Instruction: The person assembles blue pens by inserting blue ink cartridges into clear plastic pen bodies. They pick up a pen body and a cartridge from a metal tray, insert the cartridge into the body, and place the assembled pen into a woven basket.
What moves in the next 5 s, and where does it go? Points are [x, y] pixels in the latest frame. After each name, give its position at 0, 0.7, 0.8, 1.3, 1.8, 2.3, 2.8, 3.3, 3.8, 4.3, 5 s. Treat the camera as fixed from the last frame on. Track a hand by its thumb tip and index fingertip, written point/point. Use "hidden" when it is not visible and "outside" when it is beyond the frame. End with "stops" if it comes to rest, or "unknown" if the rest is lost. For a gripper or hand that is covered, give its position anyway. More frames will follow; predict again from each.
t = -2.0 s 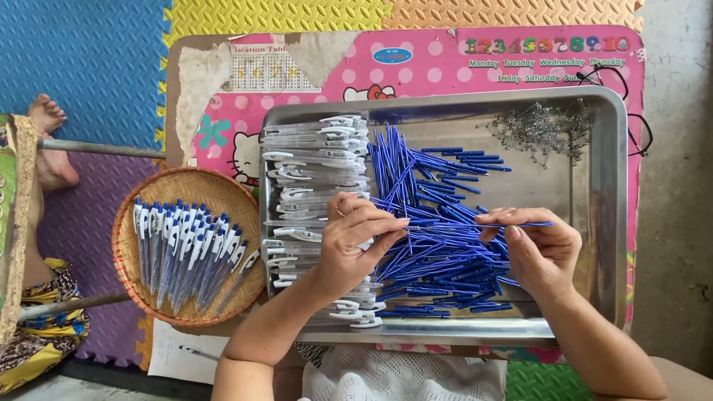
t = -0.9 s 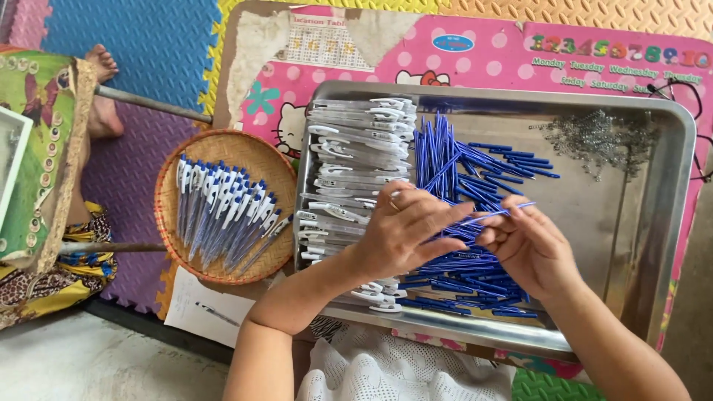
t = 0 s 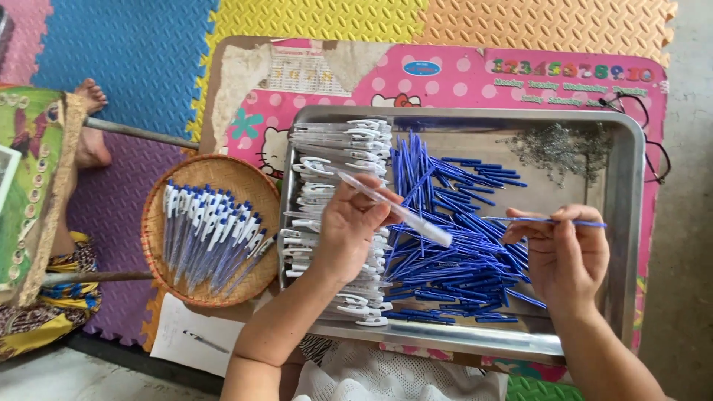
blue ink cartridge: [546, 221] [525, 237] [526, 230] hidden hidden hidden hidden hidden hidden hidden hidden
clear pen body with white clip: [396, 208] [427, 228] [433, 237] [476, 251] [402, 183] [396, 183] [417, 202] [435, 213] [434, 216] [460, 239] [467, 257]
dark blue pen plunger: hidden hidden hidden hidden hidden [506, 228] [504, 250] [467, 248] [461, 245] [540, 229] [535, 228]
left hand: [386, 208]/[380, 189] [413, 227]/[403, 220] [423, 240]/[417, 233] [444, 272]/[463, 263] [403, 226]/[414, 195] [402, 217]/[412, 196] [420, 236]/[429, 216] [434, 251]/[445, 231] [434, 255]/[437, 229] [442, 270]/[454, 247] [444, 282]/[460, 259]
right hand: [563, 226]/[555, 219] [529, 238]/[519, 234] [529, 235]/[519, 230] [531, 237]/[528, 207] [501, 248]/[502, 239] [520, 240]/[524, 230] [495, 252]/[488, 239] [480, 257]/[470, 243] [472, 251]/[470, 240] [569, 232]/[566, 217] [555, 230]/[549, 214]

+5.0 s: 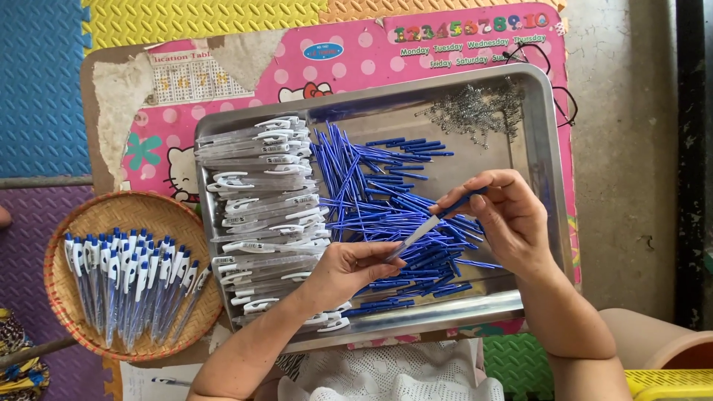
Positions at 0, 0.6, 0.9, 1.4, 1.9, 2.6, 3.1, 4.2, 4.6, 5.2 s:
clear pen body with white clip: [409, 241] [408, 243] [404, 250] [403, 250] [409, 254] [407, 230] [411, 231] [414, 230] [410, 220] [82, 292]
dark blue pen plunger: [460, 202] [447, 199] [442, 205] [438, 210] [444, 218] [428, 199] [436, 203] [439, 203] [435, 192] hidden
left hand: [391, 271]/[402, 244] [392, 282]/[403, 255] [391, 287]/[404, 262] [388, 288]/[401, 261] [388, 293]/[403, 267] [398, 266]/[401, 240] [395, 266]/[400, 246] [397, 266]/[403, 247] [394, 257]/[401, 237] [97, 327]/[82, 316]
right hand: [478, 200]/[470, 185] [452, 197]/[441, 187] [442, 211]/[429, 206] [444, 206]/[427, 203] [448, 213]/[430, 211] [399, 237]/[394, 184] [445, 189]/[405, 227] [451, 189]/[408, 235] [460, 189]/[399, 202] [505, 169]/[479, 165]

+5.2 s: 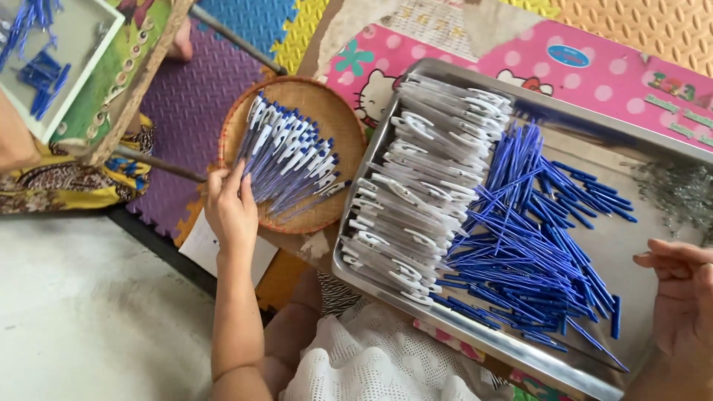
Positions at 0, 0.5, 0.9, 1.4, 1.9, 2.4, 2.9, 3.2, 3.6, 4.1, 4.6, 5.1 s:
blue ink cartridge: hidden hidden hidden hidden [581, 254] [609, 246] [632, 236] [649, 242] [650, 247] [648, 247] [685, 257] [610, 279]
small metal spring: hidden hidden hidden hidden hidden hidden hidden hidden hidden hidden [579, 237] [545, 247]
left hand: [245, 175]/[242, 160] [245, 152]/[243, 139] [323, 143]/[329, 129] [508, 238]/[502, 245] [573, 256]/[575, 256] [519, 271]/[518, 267] [505, 266]/[505, 261] [504, 262]/[501, 259] [506, 266]/[503, 262] [519, 267]/[523, 260] [566, 240]/[575, 233] [532, 251]/[542, 242]
right hand: [705, 269]/[667, 248] [685, 260]/[664, 241] [634, 258]/[633, 253] [595, 263]/[596, 253] [541, 264]/[554, 239] [592, 240]/[577, 238] [637, 220]/[615, 230] [657, 225]/[634, 232] [661, 232]/[634, 236] [666, 239]/[635, 238] outside/[693, 251] [667, 305]/[629, 283]

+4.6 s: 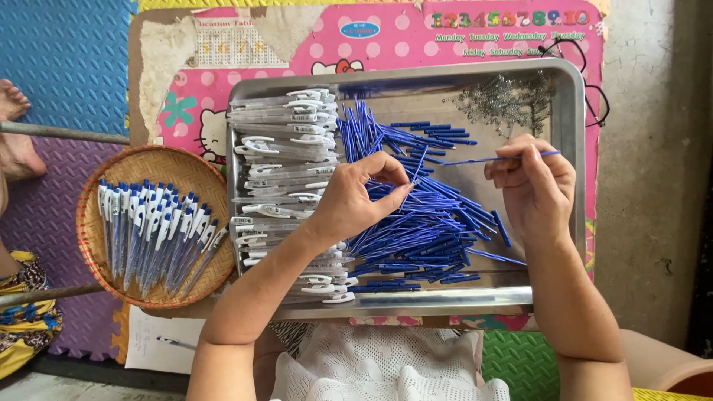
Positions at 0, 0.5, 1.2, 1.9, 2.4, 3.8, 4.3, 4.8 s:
blue ink cartridge: [499, 159] [452, 206] [430, 205] [456, 185] [493, 170] [423, 203] hidden hidden
clear pen body with white clip: hidden hidden hidden hidden [288, 206] [363, 215] [404, 224] [365, 190]
small metal spring: [412, 184] [387, 207] [385, 207] hidden hidden hidden hidden hidden
left hand: [406, 191]/[407, 182] [380, 215]/[381, 204] [373, 216]/[375, 207] [348, 204]/[347, 177] [283, 217]/[279, 209] [390, 220]/[378, 206] [392, 239]/[407, 222] [370, 211]/[383, 195]
right hand: [533, 150]/[503, 152] [493, 207]/[468, 202] [465, 207]/[444, 204] [475, 177]/[470, 171] [513, 162]/[505, 155] [432, 200]/[409, 195] [439, 210]/[421, 197] [496, 143]/[492, 130]

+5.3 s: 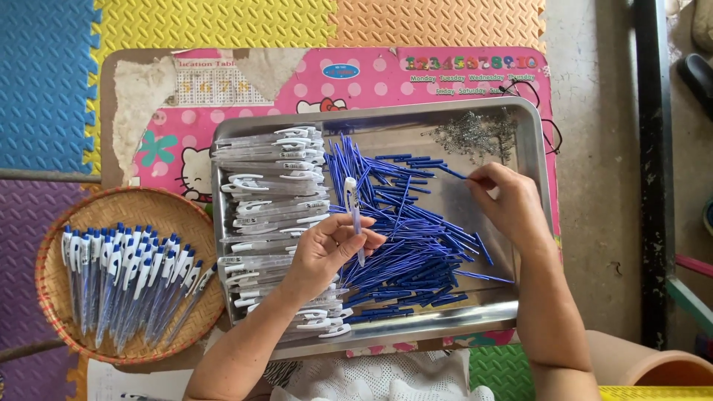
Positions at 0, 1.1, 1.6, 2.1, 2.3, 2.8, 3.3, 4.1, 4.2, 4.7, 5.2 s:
clear pen body with white clip: [355, 221] [394, 257] [413, 264] [408, 275] [409, 276] [403, 268] [400, 269] [411, 246] [411, 244] [415, 250] [415, 242]
dark blue pen plunger: [455, 174] [437, 229] [461, 224] [458, 227] [453, 227] [436, 220] [430, 228] [427, 219] [426, 217] [441, 227] [436, 221]
left hand: [363, 240]/[373, 223] [398, 278]/[406, 263] [403, 291]/[410, 272] [404, 297]/[413, 277] [403, 299]/[413, 278] [399, 293]/[407, 275] [394, 298]/[404, 280] [406, 280]/[406, 266] [406, 278]/[404, 265] [405, 274]/[405, 265] [405, 267]/[408, 253]
right hand: [468, 185]/[472, 179] [444, 228]/[430, 224] [473, 219]/[461, 214] [461, 223]/[452, 219] [452, 224]/[443, 224] [456, 224]/[438, 205] [447, 241]/[430, 220] [401, 253]/[394, 211] [400, 252]/[392, 208] [447, 211]/[402, 238] [432, 224]/[396, 236]

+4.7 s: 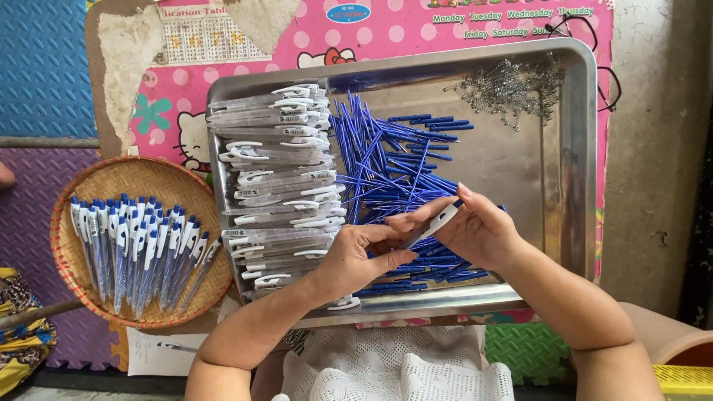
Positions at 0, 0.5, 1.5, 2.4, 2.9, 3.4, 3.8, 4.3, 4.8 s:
clear pen body with white clip: [427, 229] [427, 220] [245, 192] hidden hidden hidden hidden hidden hidden
blue ink cartridge: hidden hidden hidden hidden hidden [471, 160] [629, 110] [624, 112] [617, 110]
left hand: [414, 256]/[416, 245] [414, 248]/[419, 231] [249, 213]/[245, 189] [136, 219]/[123, 201] [432, 169]/[409, 159] [459, 172]/[456, 170] [491, 122]/[501, 122] [514, 113]/[526, 107] [525, 117]/[528, 105]
right hand: [466, 186]/[411, 216] [448, 201]/[406, 213] [470, 194]/[451, 166] [546, 156]/[534, 133] [609, 138]/[598, 124] [493, 168]/[490, 139] [693, 106]/[665, 101] [687, 105]/[664, 98] [676, 109]/[650, 98]

